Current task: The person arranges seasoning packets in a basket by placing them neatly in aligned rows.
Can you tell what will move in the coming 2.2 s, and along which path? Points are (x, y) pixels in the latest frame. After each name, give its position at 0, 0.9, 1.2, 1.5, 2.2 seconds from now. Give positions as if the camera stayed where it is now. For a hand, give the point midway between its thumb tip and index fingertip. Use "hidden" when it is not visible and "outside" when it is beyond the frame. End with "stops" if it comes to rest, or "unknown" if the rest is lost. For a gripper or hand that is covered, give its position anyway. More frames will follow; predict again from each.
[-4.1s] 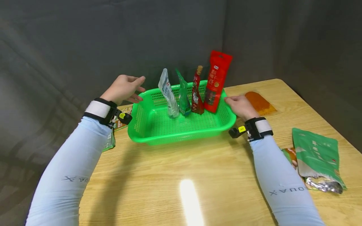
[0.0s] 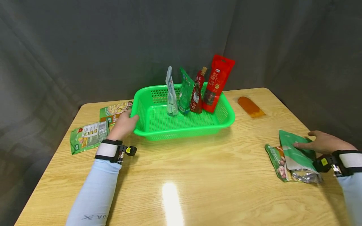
large green salt pouch: (299, 154) (279, 146) (277, 134) (275, 117) (254, 80)
right hand: (310, 141) (288, 137) (284, 123) (286, 112) (264, 74)

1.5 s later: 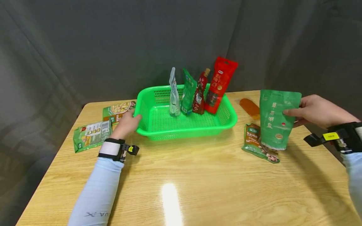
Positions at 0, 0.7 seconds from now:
large green salt pouch: (278, 119) (257, 82)
right hand: (288, 114) (267, 76)

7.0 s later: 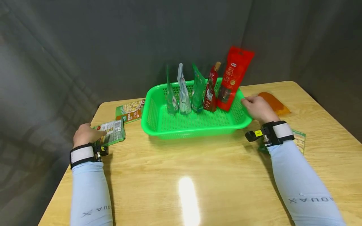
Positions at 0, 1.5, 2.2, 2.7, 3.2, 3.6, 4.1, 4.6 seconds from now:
small light green packet with white label: (109, 133) (114, 104) (149, 87) (162, 92) (165, 102) (163, 103) (160, 104) (163, 104)
left hand: (98, 131) (105, 104) (138, 83) (149, 91) (154, 97) (153, 96) (150, 96) (141, 87)

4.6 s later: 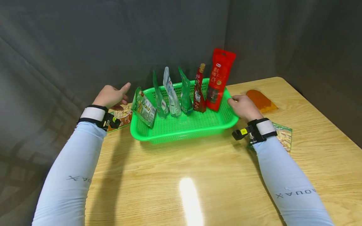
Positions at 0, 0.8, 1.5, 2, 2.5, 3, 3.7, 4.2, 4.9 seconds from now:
green and brown soup packet: (122, 117) (121, 118) (121, 117) (118, 119) (106, 119) (91, 104) (125, 101) (154, 111) (159, 125)
left hand: (129, 93) (113, 124) (113, 123) (108, 125) (95, 121) (76, 108) (110, 103) (139, 111) (147, 124)

